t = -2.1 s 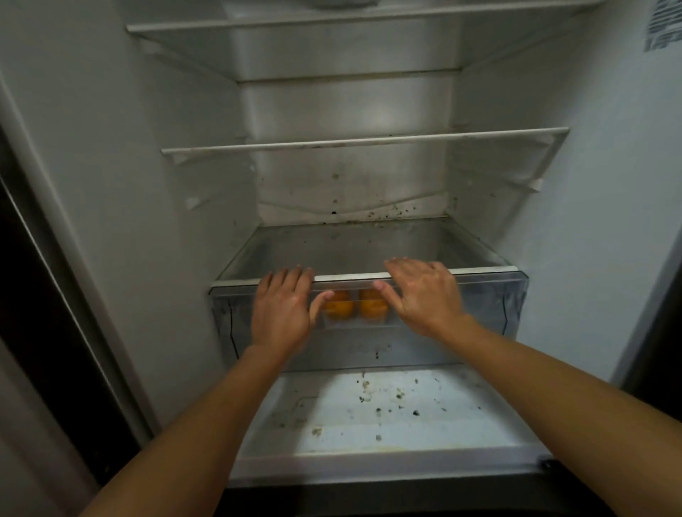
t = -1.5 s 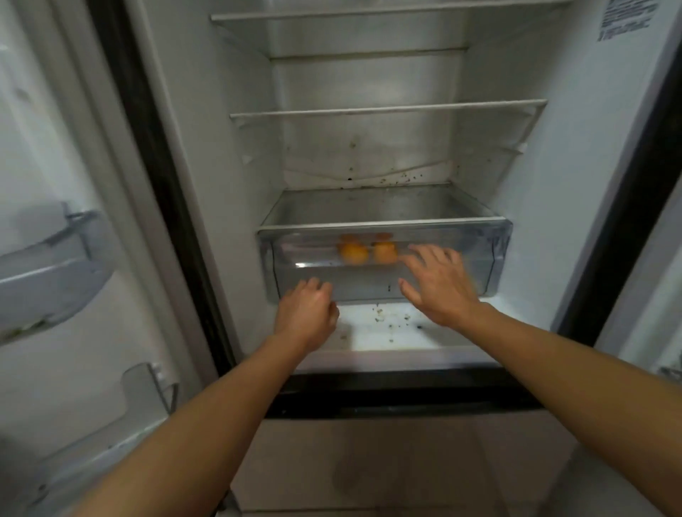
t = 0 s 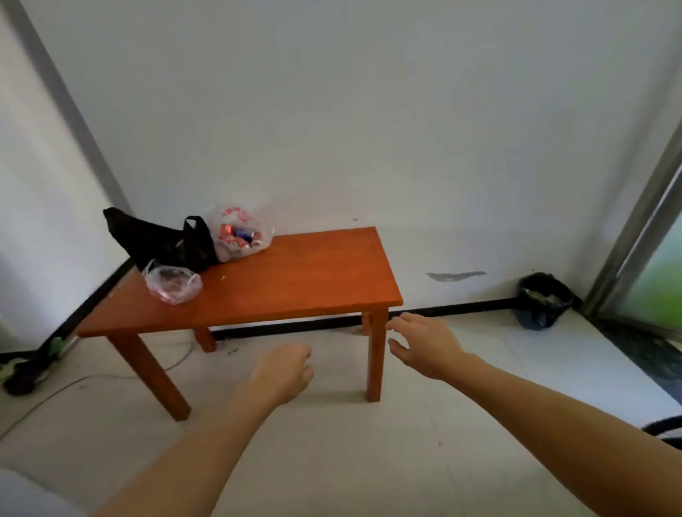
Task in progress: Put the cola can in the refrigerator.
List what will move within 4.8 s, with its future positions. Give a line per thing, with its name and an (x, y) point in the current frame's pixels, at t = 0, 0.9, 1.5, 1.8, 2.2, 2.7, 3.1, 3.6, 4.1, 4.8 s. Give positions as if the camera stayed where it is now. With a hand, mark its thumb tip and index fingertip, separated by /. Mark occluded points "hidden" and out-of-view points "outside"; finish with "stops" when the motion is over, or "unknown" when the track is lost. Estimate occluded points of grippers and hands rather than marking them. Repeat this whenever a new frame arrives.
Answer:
red cola can: hidden (231, 244) (231, 244) (231, 244) (231, 244) (231, 244) (232, 247) (231, 245) (222, 233) (277, 216)
red cola can: hidden (243, 245) (243, 245) (243, 245) (243, 245) (243, 245) (243, 245) (242, 243) (245, 239) (303, 222)
left hand: (311, 362)/(308, 358) (201, 267)/(200, 270) (216, 229)/(218, 229) (235, 215)/(238, 215) (225, 219)/(232, 213) (225, 231)/(231, 225) (224, 247)/(233, 236) (224, 244)/(233, 233) (219, 235)/(223, 224) (271, 220)/(281, 205)
right hand: (386, 335)/(383, 324) (239, 249)/(241, 246) (239, 230)/(241, 229) (248, 221)/(250, 220) (260, 231)/(253, 220) (265, 249)/(266, 230) (249, 233)/(249, 231) (239, 251)/(246, 237) (240, 239)/(246, 230) (292, 227)/(305, 212)

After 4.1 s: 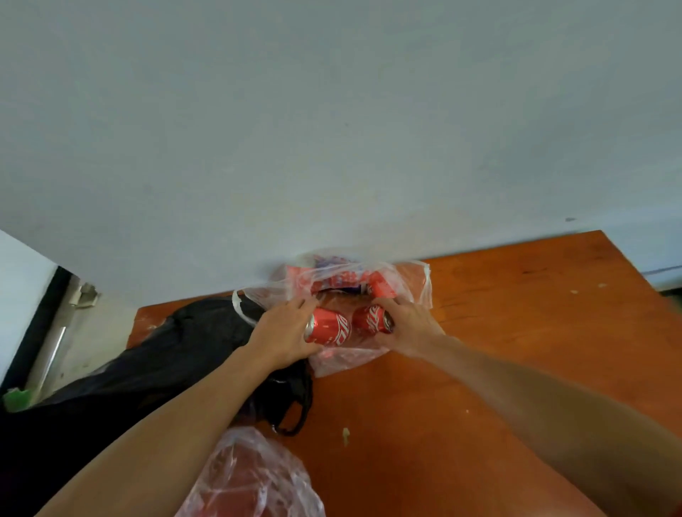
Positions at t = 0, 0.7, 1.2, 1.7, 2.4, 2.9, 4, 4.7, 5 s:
red cola can: (326, 327) (657, 413) hidden hidden hidden hidden hidden hidden hidden
red cola can: (373, 320) outside hidden hidden hidden hidden hidden hidden hidden
left hand: (328, 347)/(321, 298) (642, 440)/(675, 369) unknown
right hand: (373, 337)/(372, 297) outside unknown

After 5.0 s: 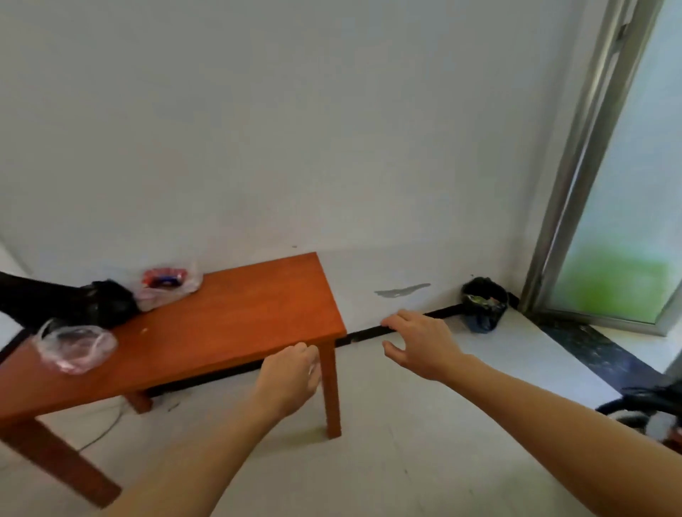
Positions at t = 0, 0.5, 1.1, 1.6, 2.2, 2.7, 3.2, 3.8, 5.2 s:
red cola can: hidden hidden (179, 275) (179, 275) (181, 273) (188, 276) (182, 271) (206, 272) outside
blue cola can: (165, 281) (165, 281) (165, 281) (165, 281) (174, 278) (178, 288) (164, 281) (190, 272) outside
left hand: (323, 360)/(319, 362) (173, 349)/(171, 351) (119, 302)/(121, 304) (122, 268)/(124, 270) (167, 275)/(175, 271) (173, 284)/(184, 276) (160, 279)/(169, 267) (180, 275)/(192, 258) outside
right hand: (382, 338)/(382, 317) (222, 321)/(222, 307) (167, 289)/(167, 282) (156, 274)/(159, 269) (178, 286)/(185, 270) (180, 286)/(200, 275) (178, 281)/(194, 269) (197, 284)/(219, 264) outside

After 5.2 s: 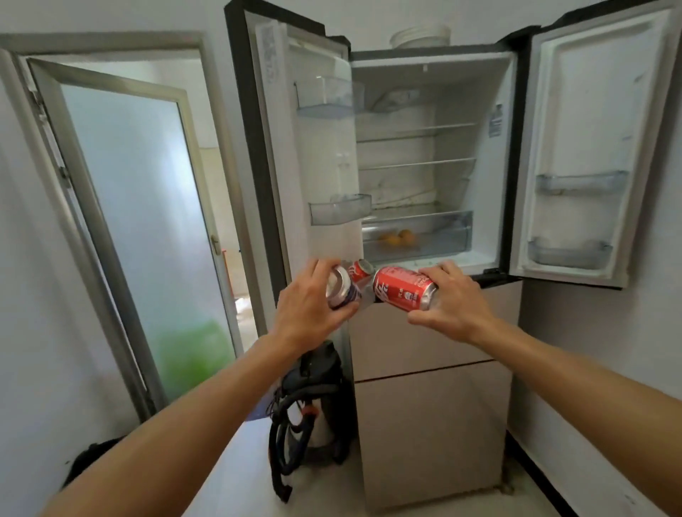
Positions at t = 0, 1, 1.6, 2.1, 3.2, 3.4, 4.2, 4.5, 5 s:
red cola can: (404, 289) (359, 183) (371, 184) hidden hidden hidden hidden hidden hidden
blue cola can: (340, 288) (325, 189) (327, 196) stops
left hand: (359, 305)/(339, 267) (347, 187)/(329, 170) (344, 219)/(333, 204) (121, 515)/(107, 507) unknown
right hand: (403, 318)/(418, 272) (347, 190)/(353, 174) (360, 209)/(361, 185) (181, 415)/(168, 388) unknown

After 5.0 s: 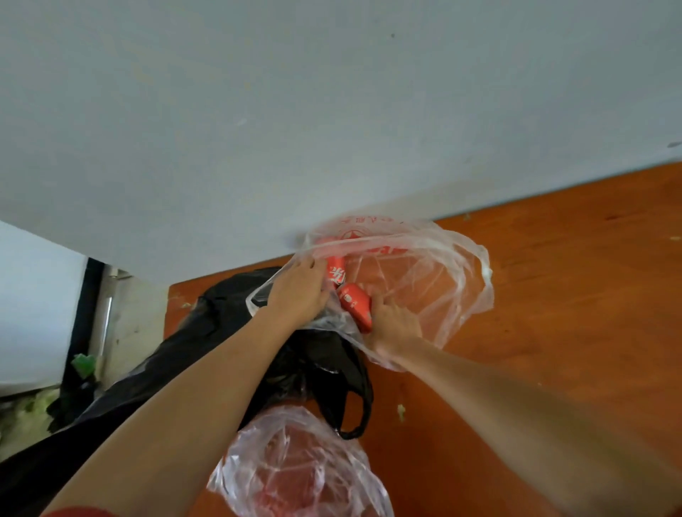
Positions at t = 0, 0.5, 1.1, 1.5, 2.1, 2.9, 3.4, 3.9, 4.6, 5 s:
red cola can: (334, 270) (334, 253) (369, 279) (425, 311) (425, 304) outside hidden hidden hidden hidden
red cola can: (357, 305) (383, 236) (420, 250) (490, 264) (504, 274) outside hidden hidden hidden hidden
translucent plastic bag with red print: (394, 288) (383, 281) (387, 293) (440, 297) (451, 300) stops
left hand: (327, 284)/(323, 262) (343, 257)/(321, 248) (373, 305)/(361, 259) (406, 330)/(428, 289) (432, 324)/(434, 277) outside unknown
right hand: (348, 322)/(373, 294) (385, 257)/(404, 216) (418, 269)/(440, 236) (478, 285)/(511, 256) (500, 298)/(525, 262) unknown

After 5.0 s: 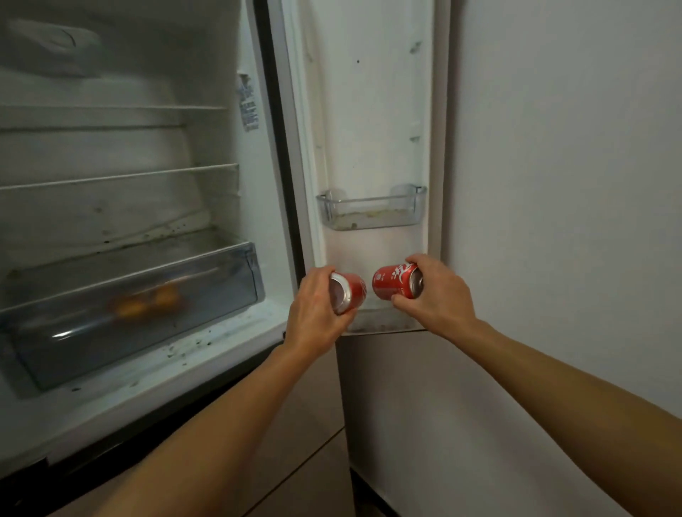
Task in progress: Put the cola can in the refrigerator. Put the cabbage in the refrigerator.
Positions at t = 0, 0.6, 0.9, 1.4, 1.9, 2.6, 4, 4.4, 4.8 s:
red cola can: (346, 292) (348, 286) (353, 287) (366, 296) hidden hidden hidden hidden hidden
red cola can: (396, 281) (392, 285) (391, 286) (410, 293) hidden hidden hidden hidden hidden
left hand: (358, 309)/(336, 269) (350, 287)/(345, 264) (355, 294)/(346, 268) (329, 377)/(320, 358) unknown
right hand: (391, 298)/(407, 258) (391, 289)/(400, 261) (384, 296)/(396, 268) (377, 342)/(370, 321) outside unknown

